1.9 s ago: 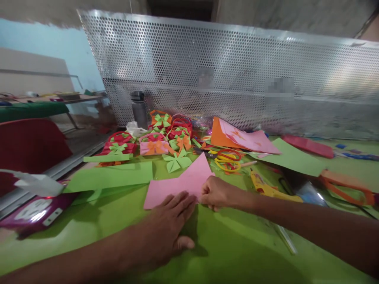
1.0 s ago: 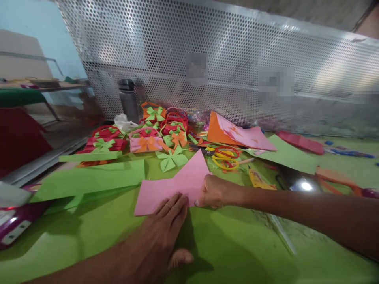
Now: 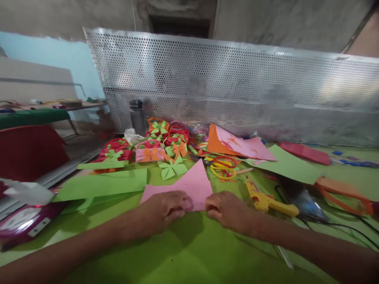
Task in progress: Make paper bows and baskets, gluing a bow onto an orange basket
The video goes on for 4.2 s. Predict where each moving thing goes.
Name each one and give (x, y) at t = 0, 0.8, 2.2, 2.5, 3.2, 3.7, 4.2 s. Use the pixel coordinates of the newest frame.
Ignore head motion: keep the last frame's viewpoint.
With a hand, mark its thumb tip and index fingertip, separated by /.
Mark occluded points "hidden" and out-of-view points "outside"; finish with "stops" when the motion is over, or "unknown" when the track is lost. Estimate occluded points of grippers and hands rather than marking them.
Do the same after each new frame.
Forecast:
left hand: (185, 210)/(190, 211) (186, 208)/(183, 211) (165, 215)/(157, 215) (151, 216)/(140, 218) (189, 216)/(181, 215) (194, 221)/(189, 210) (197, 224)/(194, 211)
right hand: (212, 212)/(210, 216) (209, 207)/(208, 210) (206, 208)/(207, 211) (206, 208)/(208, 212) (209, 210)/(209, 214) (205, 178)/(206, 169) (204, 171)/(210, 175)

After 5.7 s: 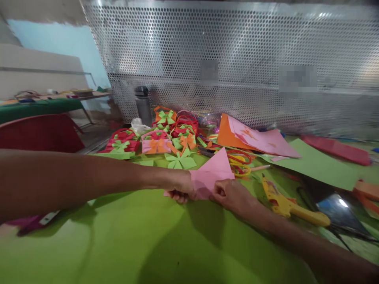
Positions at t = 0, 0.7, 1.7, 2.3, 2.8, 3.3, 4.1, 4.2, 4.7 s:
pink paper sheet: (208, 177) (204, 180) (204, 175) (204, 174) (206, 178) (207, 177) (197, 177) stops
left hand: (195, 199)/(191, 197) (166, 196)/(151, 202) (210, 228)/(204, 186) (209, 225)/(206, 188) (206, 223)/(206, 187) (201, 221)/(207, 187) (205, 236)/(210, 195) (205, 234)/(208, 192) (204, 230)/(208, 193)
right hand: (214, 195)/(218, 200) (213, 196)/(218, 201) (214, 196)/(219, 199) (212, 198)/(219, 201) (236, 201)/(246, 207) (249, 201)/(254, 207) (230, 154)/(231, 157) (226, 151)/(227, 149) (220, 153)/(221, 150)

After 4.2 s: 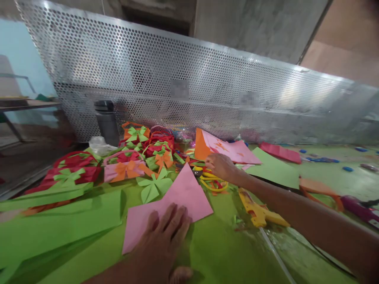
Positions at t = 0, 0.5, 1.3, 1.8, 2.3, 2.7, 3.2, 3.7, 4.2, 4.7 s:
yellow and black utility knife: (200, 168) (196, 164) (200, 151) (212, 167) (223, 185) (229, 186) (228, 193) (229, 203) (227, 208) (228, 211)
left hand: (193, 279)/(192, 219) (191, 271)/(192, 219) (195, 280)/(192, 220) (185, 250)/(189, 223) (177, 229)/(182, 202) (175, 224)/(176, 198) (175, 226)/(176, 198) (168, 217)/(178, 205) (181, 231)/(195, 211) (182, 224)/(194, 210)
right hand: (204, 168)/(205, 165) (199, 170)/(199, 166) (202, 156)/(202, 149) (212, 177)/(212, 172) (229, 191)/(221, 176) (242, 191)/(232, 181) (238, 197)/(228, 186) (242, 206)/(224, 196) (239, 211)/(226, 205) (242, 213)/(227, 205)

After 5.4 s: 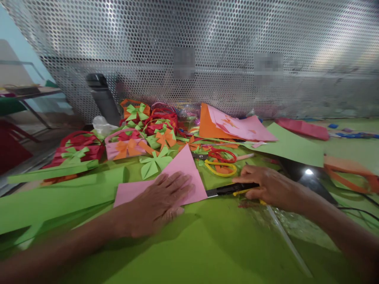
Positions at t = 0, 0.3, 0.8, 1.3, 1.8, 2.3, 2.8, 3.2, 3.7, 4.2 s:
pink paper sheet: (178, 178) (177, 179) (178, 179) (178, 180) (179, 179) (181, 181) (181, 183) (181, 186) stops
yellow and black utility knife: (233, 189) (233, 190) (233, 193) (234, 193) (232, 192) (231, 195) (229, 196) (224, 200) (221, 191) (222, 194)
right hand: (248, 192)/(233, 187) (248, 194)/(232, 185) (248, 197)/(233, 189) (245, 198)/(231, 188) (244, 197)/(232, 191) (240, 199)/(235, 199) (241, 201)/(228, 197) (236, 202)/(221, 196) (234, 192)/(219, 185) (235, 195)/(220, 189)

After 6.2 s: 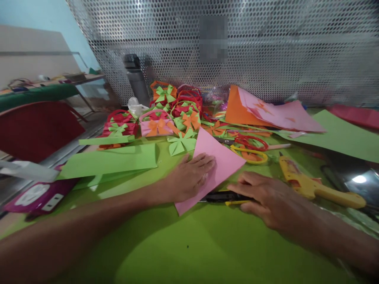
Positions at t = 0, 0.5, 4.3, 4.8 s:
pink paper sheet: (213, 166) (214, 166) (211, 156) (211, 157)
yellow and black utility knife: hidden (223, 207) (257, 136) (257, 136)
left hand: (208, 176)/(217, 162) (208, 177)/(217, 162) (211, 188)/(212, 183) (211, 183)/(215, 180)

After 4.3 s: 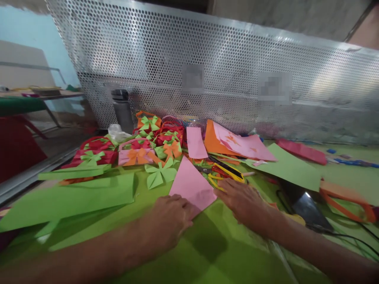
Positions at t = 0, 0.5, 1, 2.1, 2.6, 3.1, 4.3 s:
pink paper sheet: (191, 188) (191, 188) (192, 186) (167, 177) (173, 208) (172, 226) (190, 220)
left hand: (190, 223)/(192, 217) (190, 218)/(194, 213) (188, 218)/(189, 210) (163, 178)/(157, 187) (163, 201)/(146, 221) (147, 197)/(153, 181) unknown
right hand: (232, 201)/(217, 198) (224, 189)/(216, 195) (214, 189)/(213, 197) (231, 196)/(225, 173) (203, 215)/(194, 198) (205, 263)/(209, 259) (219, 217)/(220, 221)

